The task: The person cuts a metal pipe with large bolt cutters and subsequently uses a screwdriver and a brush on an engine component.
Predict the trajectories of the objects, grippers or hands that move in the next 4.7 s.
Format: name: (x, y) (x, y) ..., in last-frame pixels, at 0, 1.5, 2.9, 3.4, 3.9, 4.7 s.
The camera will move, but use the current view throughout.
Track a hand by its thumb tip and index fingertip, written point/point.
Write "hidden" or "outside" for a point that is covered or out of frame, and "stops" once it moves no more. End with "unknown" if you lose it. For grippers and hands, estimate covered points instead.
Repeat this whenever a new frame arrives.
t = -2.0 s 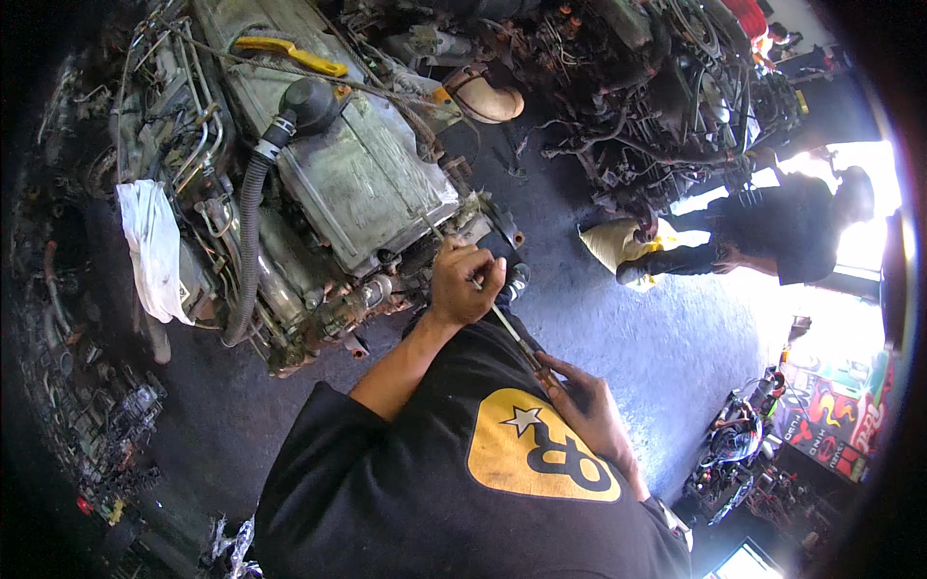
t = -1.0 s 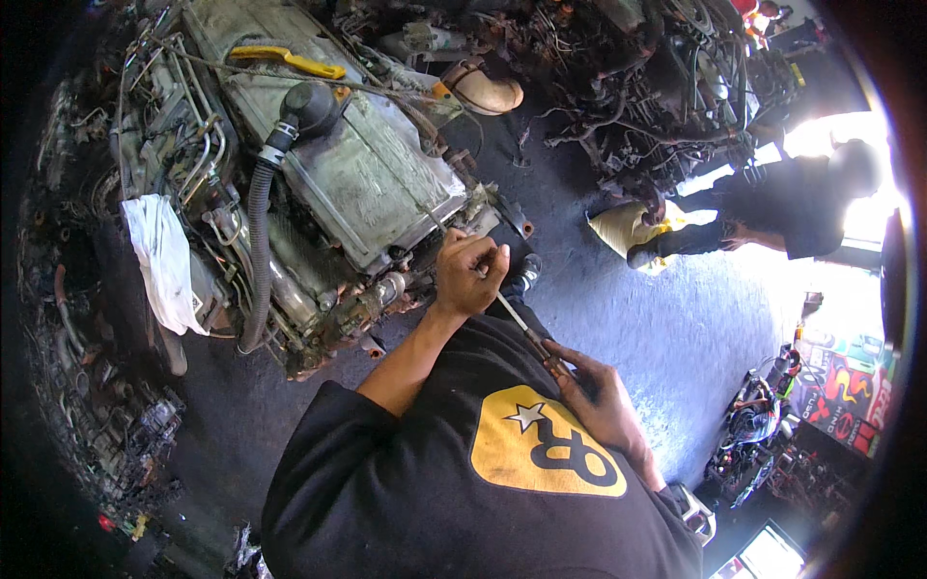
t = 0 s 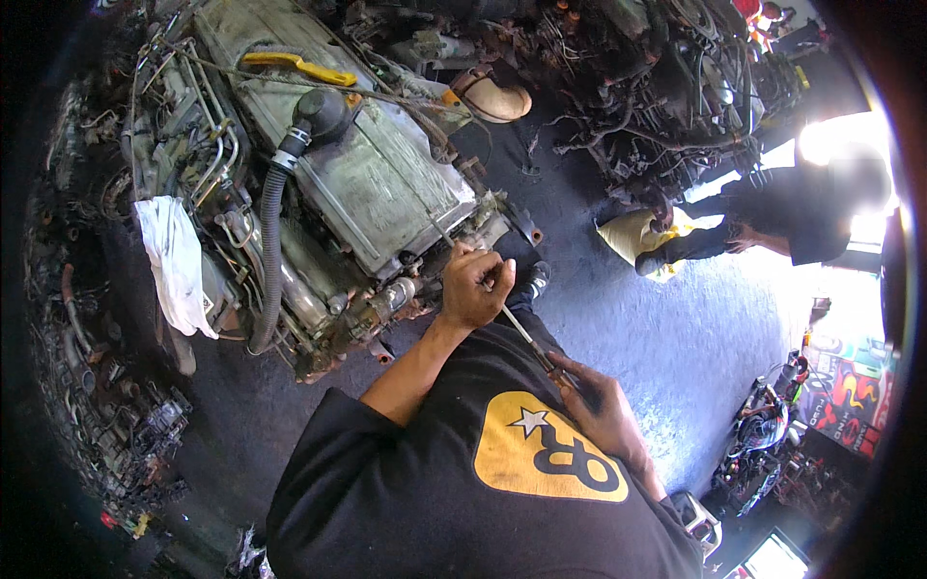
long screwdriver with dark amber handle: (513, 320) (509, 307) (544, 327) (513, 344) (466, 391) (333, 466)
left hand: (513, 260)/(493, 279) (513, 257)/(491, 274) (533, 266)/(514, 274) (497, 310)/(483, 318) (454, 384)/(447, 385) (330, 447)/(326, 436)
right hand: (565, 388)/(555, 357) (565, 380)/(554, 349) (586, 380)/(581, 347) (573, 367)/(565, 353) (535, 374)/(522, 358) (386, 527)/(389, 494)

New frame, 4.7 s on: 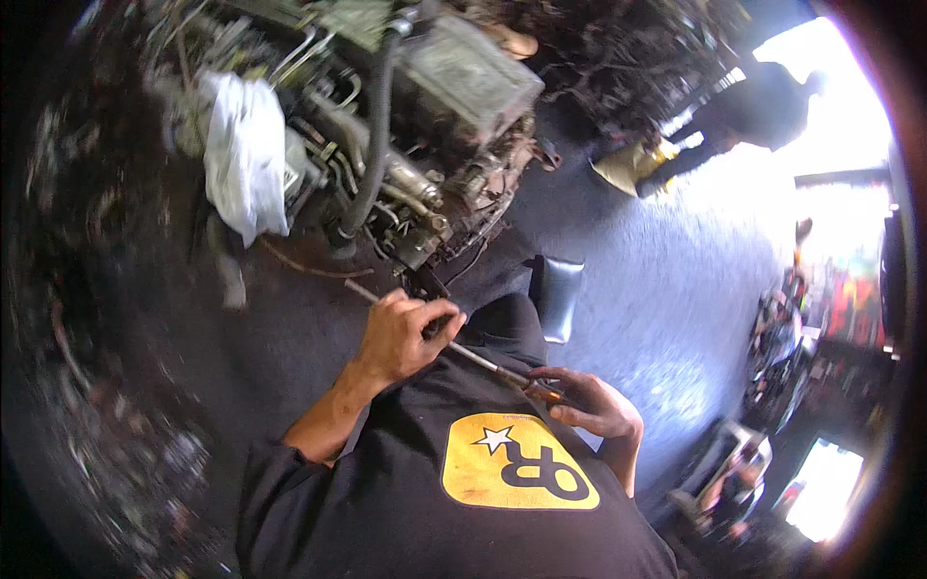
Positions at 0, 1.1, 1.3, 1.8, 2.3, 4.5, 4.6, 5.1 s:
long screwdriver with dark amber handle: (466, 353) (438, 242) (438, 191) (445, 174) (447, 153) (452, 168) (454, 169) (472, 137)
left hand: (464, 321)/(451, 315) (503, 232)/(496, 219) (503, 174)/(492, 171) (518, 167)/(494, 164) (525, 162)/(495, 148) (501, 145)/(468, 155) (498, 147)/(467, 160) (514, 108)/(483, 127)
right hand: (552, 411)/(535, 373) (385, 326)/(434, 291) (357, 262)/(432, 221) (374, 214)/(386, 209) (353, 186)/(362, 207) (375, 193)/(381, 216) (378, 200)/(384, 222) (404, 169)/(406, 192)

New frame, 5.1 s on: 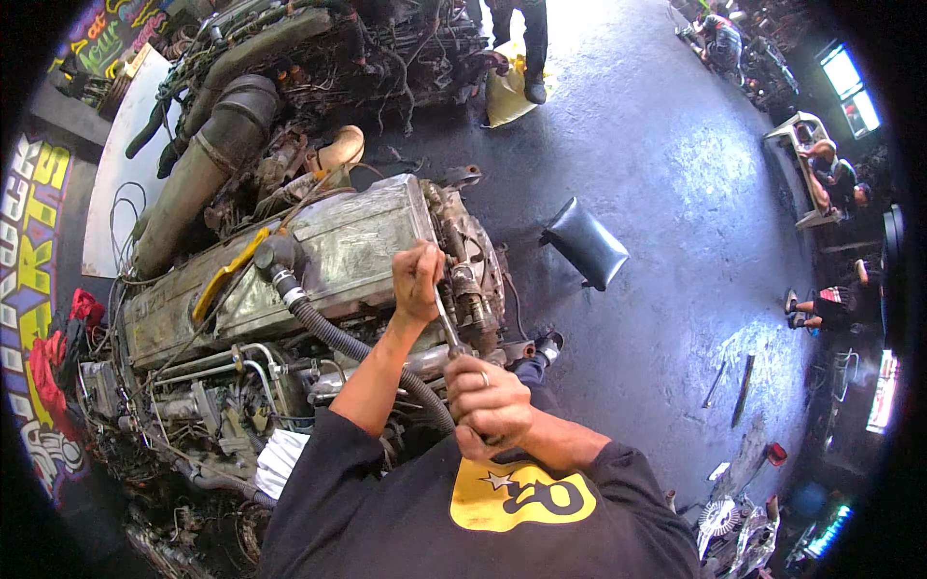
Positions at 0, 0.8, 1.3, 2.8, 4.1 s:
long screwdriver with dark amber handle: (446, 324) (418, 306) (404, 298) (407, 296) (411, 285)
left hand: (431, 248)/(431, 281) (408, 245)/(410, 232) (408, 221)/(401, 250) (424, 223)/(411, 250) (439, 223)/(426, 243)
right hand: (456, 422)/(473, 428) (420, 400)/(439, 397) (563, 436)/(563, 436) (549, 428)/(549, 429) (547, 429)/(543, 424)

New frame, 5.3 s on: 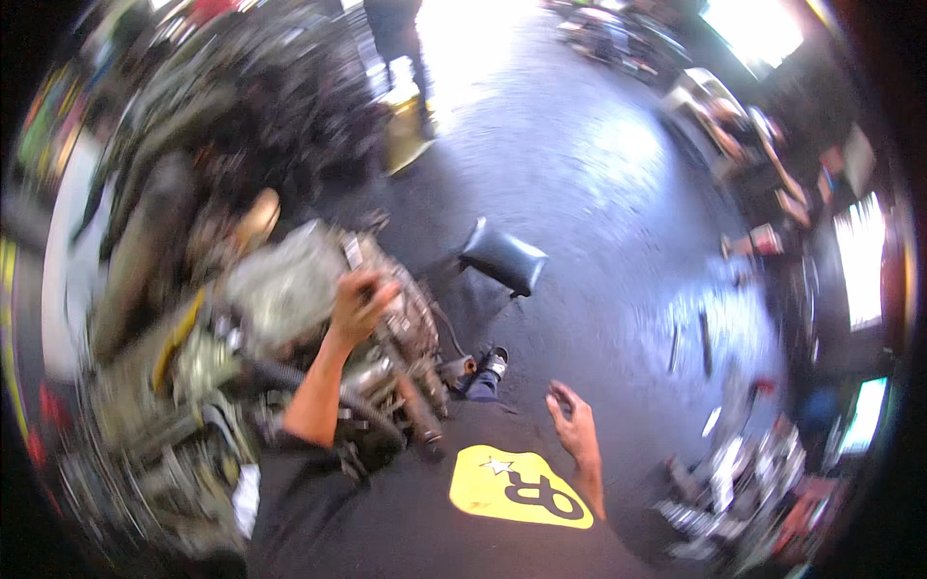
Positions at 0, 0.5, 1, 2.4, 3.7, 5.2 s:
long screwdriver with dark amber handle: (394, 353) (386, 341) (375, 342) (362, 315) (364, 314) (384, 305)
left hand: (392, 286)/(376, 300) (389, 293)/(374, 305) (367, 270)/(365, 284) (343, 242)/(337, 270) (336, 242)/(335, 269) (349, 239)/(350, 266)
right hand: (545, 405)/(549, 388) (416, 391)/(409, 377) (396, 382)/(385, 344) (383, 341)/(366, 314) (380, 340)/(366, 312) (413, 321)/(391, 301)

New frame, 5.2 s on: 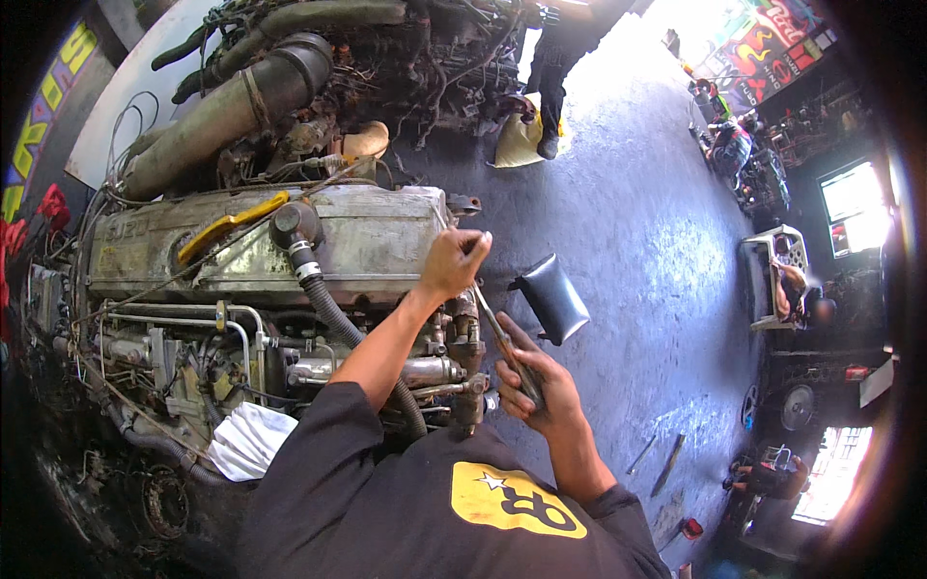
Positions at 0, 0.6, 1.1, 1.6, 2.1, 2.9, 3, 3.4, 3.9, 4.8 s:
long screwdriver with dark amber handle: (490, 314) (473, 301) (475, 300) (477, 302) (479, 297) (473, 284) (480, 286) (474, 284) (473, 274) (469, 277)
left hand: (488, 232)/(469, 254) (476, 220)/(457, 242) (479, 223)/(459, 245) (478, 224)/(459, 245) (471, 212)/(455, 237) (469, 206)/(454, 234) (472, 209)/(457, 236) (468, 207)/(453, 232) (470, 208)/(457, 233) (459, 203)/(445, 228)
right hand: (519, 348)/(500, 315) (506, 338)/(486, 304) (507, 340)/(487, 301) (506, 339)/(485, 301) (511, 323)/(486, 290) (509, 317)/(483, 289) (518, 318)/(488, 289) (513, 317)/(485, 290) (519, 311)/(489, 283) (507, 307)/(478, 281)

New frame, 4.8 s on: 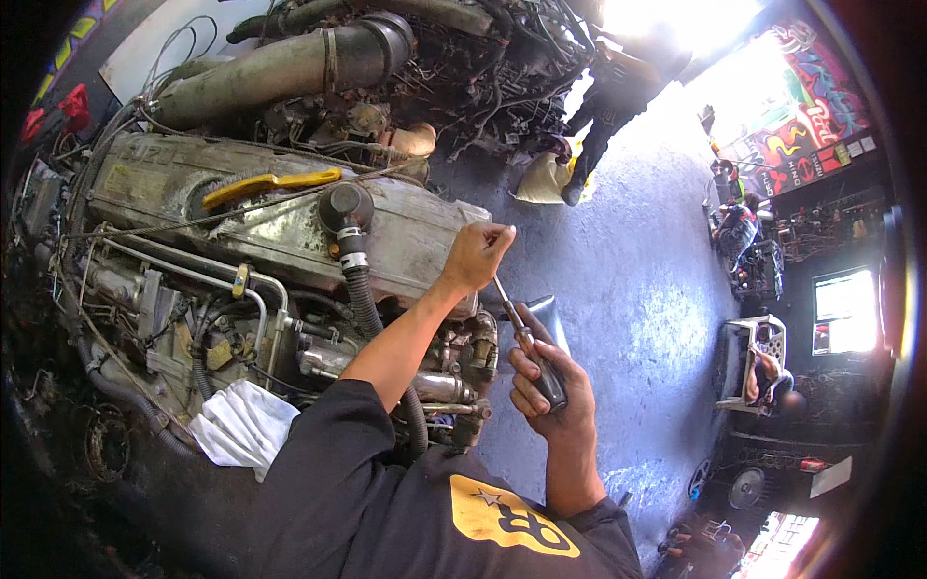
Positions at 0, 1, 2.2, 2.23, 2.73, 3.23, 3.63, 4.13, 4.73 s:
long screwdriver with dark amber handle: (511, 310) (508, 311) (506, 324) (507, 319) (502, 318) (498, 310) (494, 320) stops
left hand: (516, 237)/(493, 256) (514, 237)/(491, 258) (509, 240)/(488, 261) (510, 245)/(489, 265) (505, 234)/(482, 252) (505, 234)/(484, 255) (502, 242)/(480, 261) stops
right hand: (550, 348)/(523, 317) (547, 356)/(522, 322) (543, 353)/(515, 320) (544, 357)/(517, 323) (534, 347)/(507, 316) (533, 349)/(507, 313) (529, 354)/(503, 320) (527, 351)/(503, 315) (529, 357)/(504, 323)

